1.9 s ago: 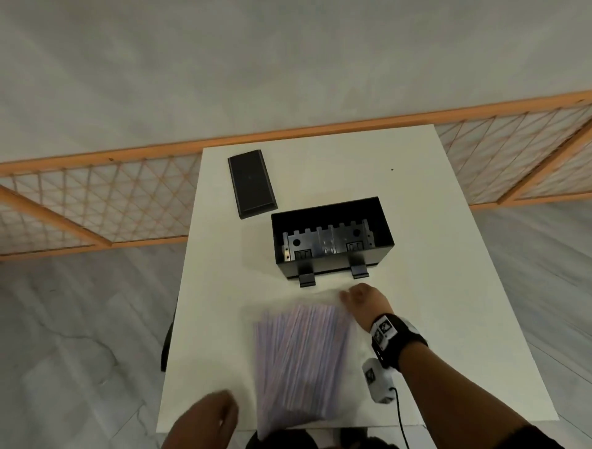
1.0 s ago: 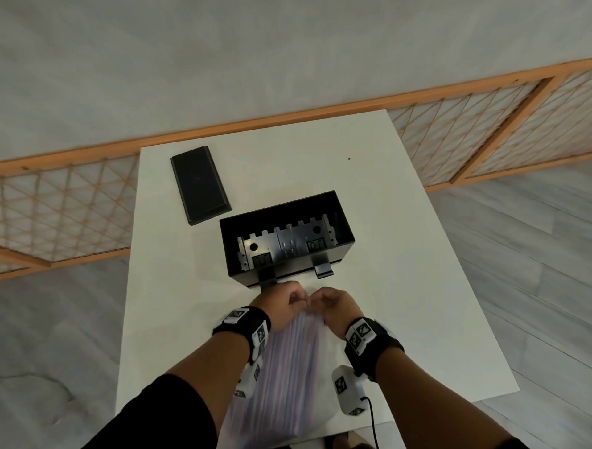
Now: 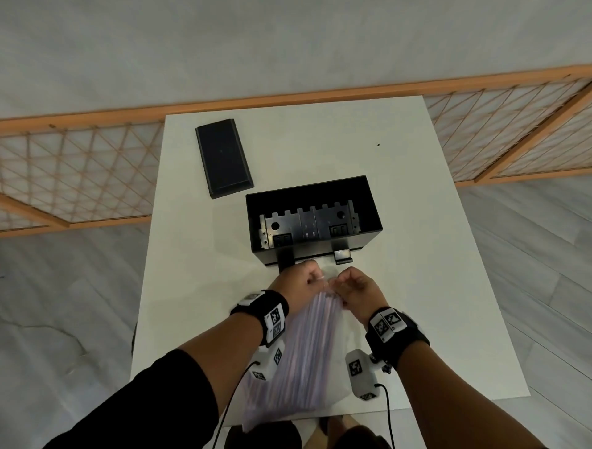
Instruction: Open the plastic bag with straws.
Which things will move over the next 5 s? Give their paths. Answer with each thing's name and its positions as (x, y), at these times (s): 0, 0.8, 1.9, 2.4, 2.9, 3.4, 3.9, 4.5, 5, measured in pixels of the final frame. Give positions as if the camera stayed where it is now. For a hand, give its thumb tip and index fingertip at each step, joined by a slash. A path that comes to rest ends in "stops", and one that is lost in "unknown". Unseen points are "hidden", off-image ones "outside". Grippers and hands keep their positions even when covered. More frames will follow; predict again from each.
clear plastic bag: (301, 356) (298, 365) (292, 353) (284, 310) (273, 314) (276, 338) (281, 344) (277, 347) (288, 351)
bunch of pink and blue striped straws: (301, 356) (292, 367) (289, 355) (267, 302) (266, 308) (264, 338) (280, 346) (280, 351) (292, 361)
left hand: (325, 282)/(320, 284) (329, 296)/(322, 295) (237, 295)/(229, 309) (210, 311)/(210, 317) (211, 332)/(208, 339) (232, 340)/(219, 334) (230, 342)/(237, 323) (228, 301)/(246, 317) (247, 306)/(259, 313)
right hand: (334, 283)/(338, 285) (334, 294)/(328, 292) (347, 283)/(345, 289) (372, 298)/(365, 299) (359, 299)/(352, 298) (331, 308)/(323, 302) (306, 304)/(299, 295) (295, 289)/(294, 310) (303, 305)/(302, 287)

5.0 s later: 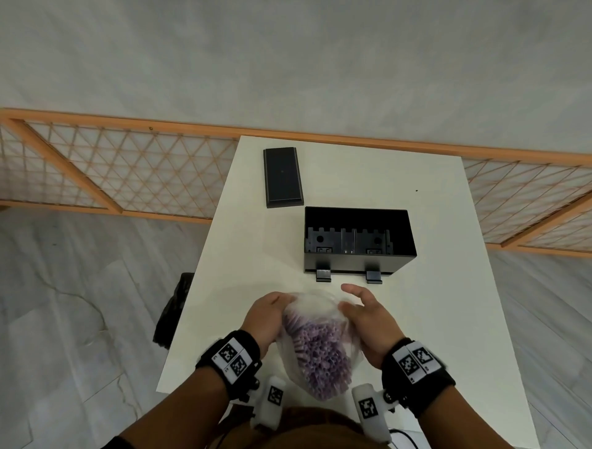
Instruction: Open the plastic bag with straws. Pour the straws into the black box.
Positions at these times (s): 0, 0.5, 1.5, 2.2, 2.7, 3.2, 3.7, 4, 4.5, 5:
clear plastic bag: (319, 343) (311, 332) (316, 329) (309, 349) (349, 315) (361, 270) (338, 213) (334, 211) (346, 203) (340, 177)
bunch of pink and blue striped straws: (321, 352) (315, 324) (301, 311) (305, 328) (343, 276) (358, 254) (339, 211) (337, 203) (357, 197) (371, 200)
left hand: (291, 296)/(300, 304) (270, 315)/(289, 302) (317, 354)/(292, 282) (316, 379)/(309, 314) (343, 289)/(335, 258) (349, 217)/(367, 236) (297, 203)/(317, 248) (319, 227)/(278, 195) (341, 206)/(344, 200) (334, 173)/(338, 170)
right hand: (340, 304)/(340, 290) (337, 381)/(333, 304) (322, 364)/(321, 295) (310, 373)/(311, 315) (367, 277)/(370, 245) (383, 230)/(376, 217) (416, 212)/(409, 215) (366, 243)/(379, 208) (365, 200)/(370, 194) (363, 175)/(364, 173)

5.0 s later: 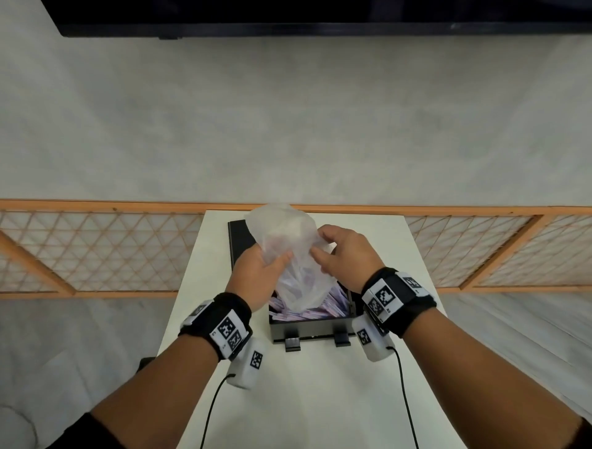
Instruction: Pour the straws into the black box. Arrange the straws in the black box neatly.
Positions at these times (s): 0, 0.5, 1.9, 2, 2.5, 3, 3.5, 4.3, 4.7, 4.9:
clear plastic bag: (291, 255) (285, 245) (217, 385) stops
bunch of pink and blue striped straws: (311, 304) (311, 304) (311, 304) (311, 304) (290, 283) (300, 320) (305, 377) (303, 403) (315, 393) (320, 380)
black straw dispenser box: (316, 317) (316, 317) (316, 317) (316, 317) (323, 306) (326, 344) (321, 375) (326, 379) (324, 379) (322, 376)
left hand: (287, 249)/(292, 246) (271, 236)/(277, 236) (229, 345)/(225, 335) (254, 358)/(254, 350) (307, 341)/(309, 328) (316, 361)/(300, 359) (304, 394)/(295, 400) (292, 394)/(274, 379) (297, 402)/(299, 387) (298, 403)/(309, 391)
right hand: (313, 249)/(314, 248) (310, 230)/(313, 230) (381, 318)/(386, 298) (370, 308)/(367, 305) (336, 325)/(336, 316) (337, 366)/(335, 364) (338, 389)/(339, 384) (305, 400)/(292, 393) (304, 419)/(290, 394) (306, 421)/(300, 395)

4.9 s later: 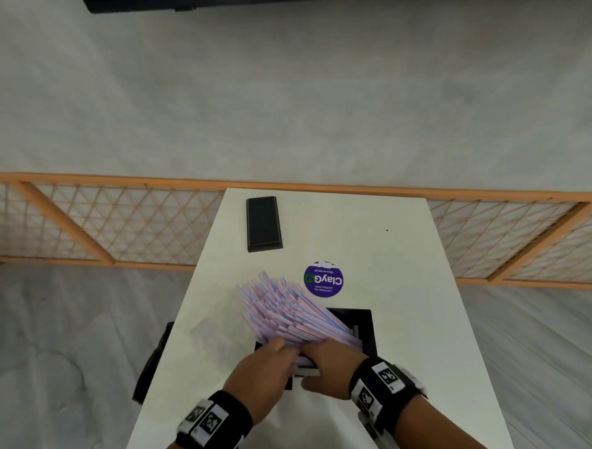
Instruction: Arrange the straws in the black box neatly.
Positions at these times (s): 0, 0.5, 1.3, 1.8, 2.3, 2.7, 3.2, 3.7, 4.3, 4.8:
black straw dispenser box: (321, 339) (322, 340) (323, 341) (322, 342) (315, 349) (315, 349) (317, 341) stops
left hand: (297, 362)/(308, 352) (278, 360)/(290, 344) (298, 344)/(305, 336) (294, 348)/(292, 334) (272, 347)/(279, 344) (257, 332)/(261, 327) (224, 332)/(229, 326) (225, 331)/(229, 326) (285, 344)/(287, 342) (279, 351)/(271, 318)
right hand: (304, 378)/(301, 356) (307, 366)/(312, 356) (303, 361)/(307, 354) (297, 353)/(304, 348) (322, 331)/(333, 330) (338, 298)/(326, 319) (285, 368)/(286, 349) (286, 369)/(288, 343) (301, 349)/(311, 341) (285, 353)/(286, 318)

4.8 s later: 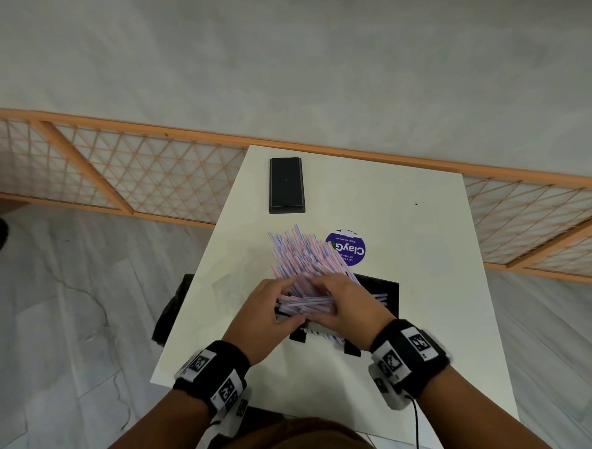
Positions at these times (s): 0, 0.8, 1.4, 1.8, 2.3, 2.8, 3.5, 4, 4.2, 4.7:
left hand: (302, 314)/(295, 280) (312, 315)/(314, 313) (311, 316)/(313, 312) (307, 313)/(310, 306) (294, 310)/(298, 305) (301, 315)/(302, 311) (298, 325)/(301, 322) (293, 332)/(295, 328) (300, 319)/(297, 315) (321, 333)/(322, 321)
right hand: (308, 316)/(310, 282) (327, 346)/(331, 329) (327, 341)/(329, 323) (326, 331)/(333, 309) (326, 333)/(329, 311) (316, 339)/(313, 311) (312, 338)/(311, 309) (329, 328)/(337, 313) (348, 336)/(349, 328) (346, 342)/(341, 338)

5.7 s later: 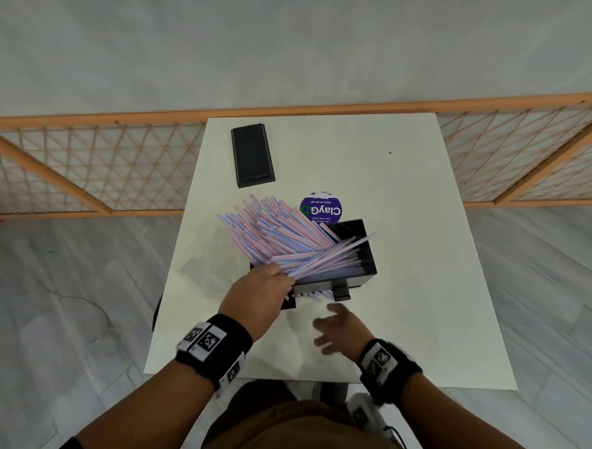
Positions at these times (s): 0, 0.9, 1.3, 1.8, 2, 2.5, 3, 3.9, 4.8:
black straw dispenser box: (317, 261) (325, 255) (327, 254) (326, 253) (327, 253) (326, 251) (325, 250) (323, 249) (314, 254)
left hand: (282, 293)/(284, 297) (295, 286)/(298, 291) (292, 290)/(299, 291) (292, 289)/(303, 287) (292, 288)/(299, 291) (297, 276)/(296, 285) (298, 277)/(295, 285) (294, 271)/(293, 277) (251, 258)/(248, 235)
right hand: (319, 319)/(320, 314) (333, 288)/(324, 292) (308, 298)/(313, 297) (312, 291)/(314, 297) (324, 305)/(325, 312) (323, 313)/(329, 293) (296, 292)/(305, 300) (334, 322)/(336, 326) (332, 238)/(332, 233)

